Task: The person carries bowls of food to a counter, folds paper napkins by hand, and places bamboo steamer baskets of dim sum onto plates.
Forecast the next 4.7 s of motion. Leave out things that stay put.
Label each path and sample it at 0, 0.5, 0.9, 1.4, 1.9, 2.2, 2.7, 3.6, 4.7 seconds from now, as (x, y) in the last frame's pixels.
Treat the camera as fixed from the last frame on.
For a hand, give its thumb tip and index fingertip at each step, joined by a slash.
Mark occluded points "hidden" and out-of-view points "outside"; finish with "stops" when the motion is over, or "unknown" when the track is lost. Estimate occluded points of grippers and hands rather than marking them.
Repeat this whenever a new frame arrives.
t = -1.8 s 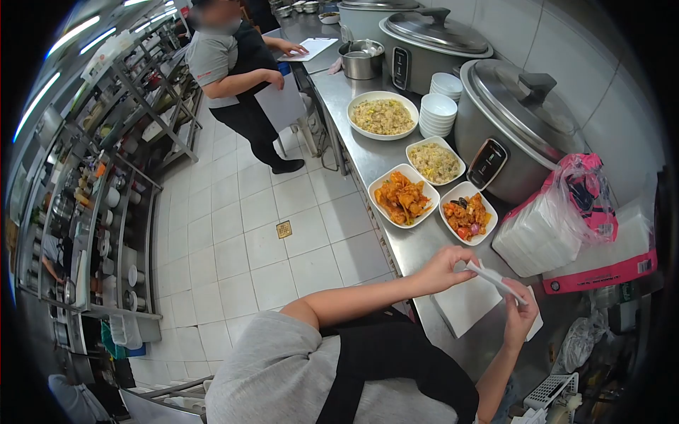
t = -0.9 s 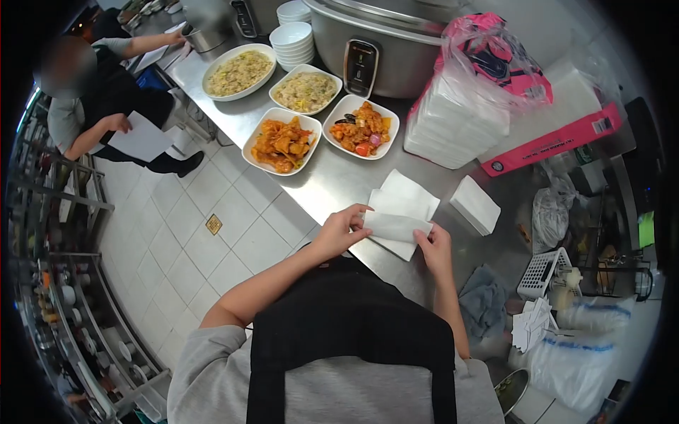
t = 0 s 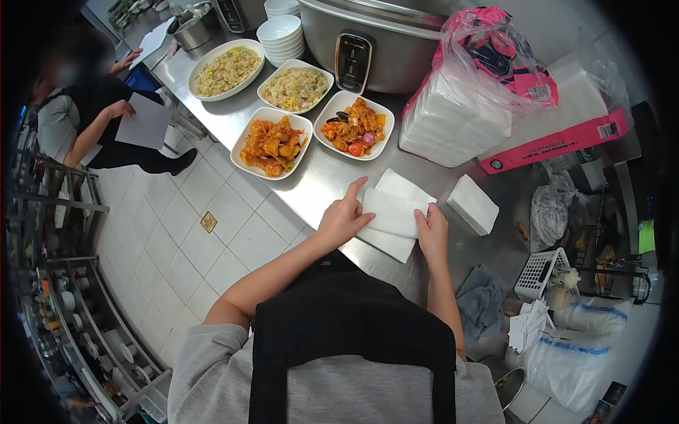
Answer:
white paper napkin: (394, 214) (393, 212) (395, 215) (393, 214) (396, 215) (387, 218) (387, 225) (367, 202) (373, 181)
left hand: (370, 213)/(363, 177) (367, 212)/(360, 177) (400, 237)/(404, 199) (407, 245)/(404, 201) (407, 247)/(409, 204) (400, 245)/(409, 206) (365, 258)/(365, 215) (357, 191)/(363, 181) (350, 203)/(352, 202)
right hand: (417, 207)/(426, 214) (416, 206)/(424, 202) (414, 205)/(422, 209) (416, 204)/(424, 208) (424, 204)/(427, 205) (395, 227)/(407, 197) (400, 254)/(412, 221) (389, 206)/(383, 190) (384, 185)/(375, 175)

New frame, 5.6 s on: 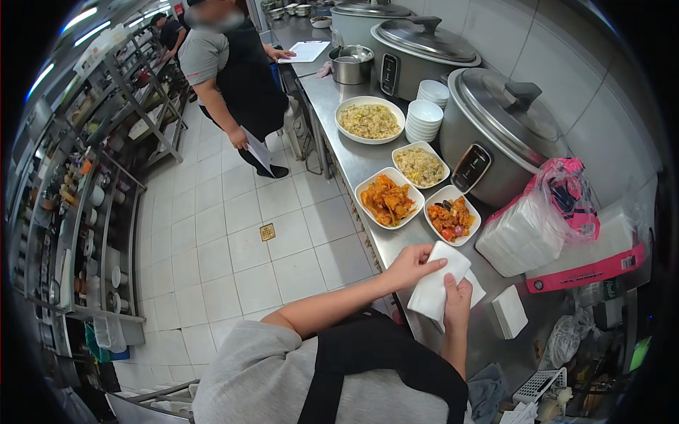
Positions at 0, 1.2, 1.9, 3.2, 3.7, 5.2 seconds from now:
white paper napkin: (437, 281) (518, 306) (514, 311) stops
left hand: (443, 256)/(438, 265) (514, 293)/(517, 286) (510, 298)/(513, 285) (503, 311)/(534, 290) (502, 321)/(531, 294) (459, 303)/(477, 297)
right hand: (449, 270)/(440, 266) (525, 320)/(539, 310) (522, 325)/(536, 324) (507, 321)/(537, 299) (510, 327)/(539, 305) (471, 318)/(481, 308)

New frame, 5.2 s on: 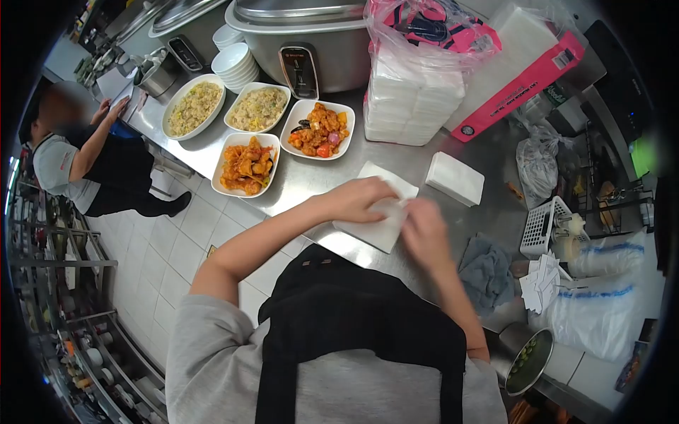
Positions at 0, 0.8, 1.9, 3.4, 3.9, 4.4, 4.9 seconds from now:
white paper napkin: (377, 210) (371, 207) (379, 199) (372, 202) (363, 209) (469, 173) (457, 176)
left hand: (379, 215)/(397, 194) (345, 228)/(351, 217) (359, 199)/(354, 170) (328, 194)/(334, 203) (346, 188)/(373, 202) (456, 160)/(458, 158) (448, 162)/(440, 143)
right hand: (405, 221)/(408, 204) (387, 229)/(388, 227) (398, 196)/(406, 195) (396, 219)/(390, 203) (389, 221)/(383, 211) (489, 180)/(489, 179) (476, 185)/(483, 182)

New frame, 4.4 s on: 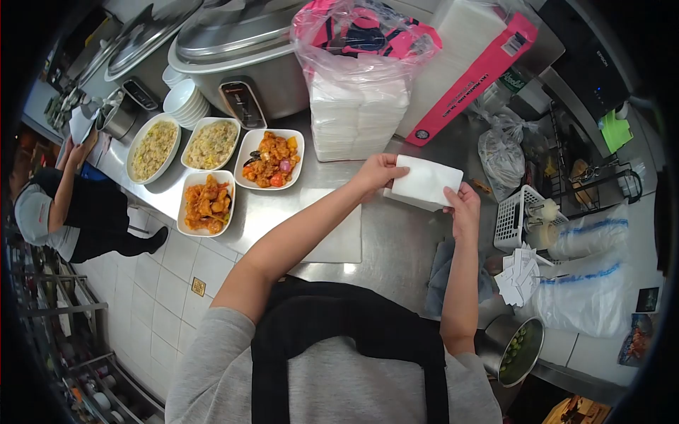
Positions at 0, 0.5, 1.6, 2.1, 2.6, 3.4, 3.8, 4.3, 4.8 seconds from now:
white paper napkin: (332, 231) (332, 231) (332, 231) (332, 231) (332, 231) (332, 231) (332, 231) (318, 230) (316, 231)
left hand: (409, 170)/(412, 167) (404, 171)/(394, 154) (406, 208)/(424, 158) (405, 205)/(414, 169) (413, 176)/(397, 156) (415, 191)/(414, 166) (412, 192)/(412, 165) (307, 271)/(305, 250) (300, 266)/(297, 257)
right hand: (447, 184)/(447, 183) (437, 189)/(444, 184) (417, 206)/(428, 154) (418, 214)/(421, 156) (453, 175)/(450, 169) (420, 174)/(425, 161) (423, 173)/(432, 157) (326, 267)/(318, 249) (335, 262)/(331, 252)

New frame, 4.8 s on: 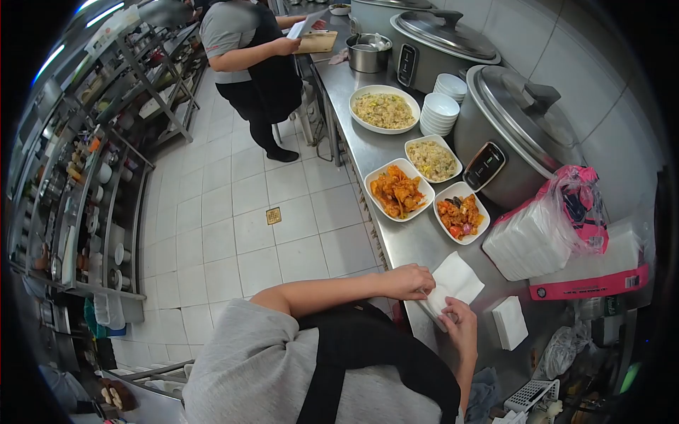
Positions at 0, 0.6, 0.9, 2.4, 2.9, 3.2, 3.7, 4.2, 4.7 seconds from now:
white paper napkin: (450, 286) (451, 283) (461, 286) (464, 287) (456, 294) (457, 289) (450, 293) (527, 322) (517, 322)
left hand: (422, 296)/(426, 289) (431, 286)/(434, 283) (425, 302)/(438, 292) (453, 297)/(468, 274) (437, 312)/(464, 292) (414, 305)/(437, 283) (448, 265)/(455, 287) (523, 307)/(524, 301) (512, 308)/(514, 295)
right hand: (442, 316)/(447, 308) (446, 312)/(452, 301) (451, 318)/(452, 312) (473, 291)/(475, 296) (436, 316)/(462, 301) (450, 315)/(463, 301) (461, 316)/(465, 309) (530, 334)/(531, 334) (519, 338)/(522, 341)

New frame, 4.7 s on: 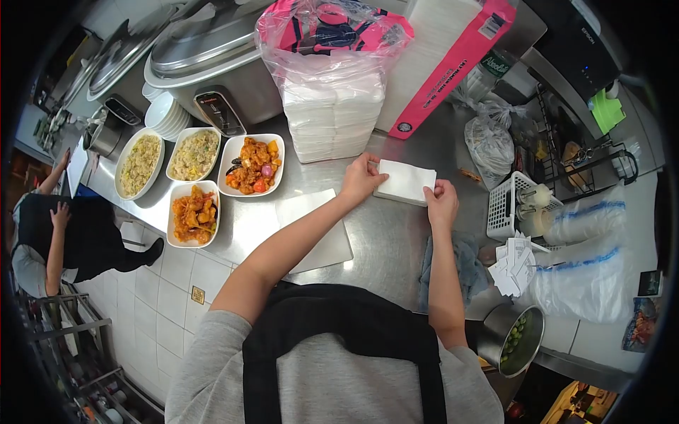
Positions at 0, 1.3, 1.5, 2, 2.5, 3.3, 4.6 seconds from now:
printed order ticket: hidden hidden hidden hidden (525, 392) (527, 364) (138, 386)
left hand: (387, 175)/(377, 162) (400, 188)/(401, 154) (352, 233)/(362, 195) (394, 224)/(420, 173) (531, 396)/(551, 374) (519, 373)/(533, 354) (140, 383)/(137, 373)
right hand: (429, 186)/(435, 183) (481, 118)/(491, 90) unknown

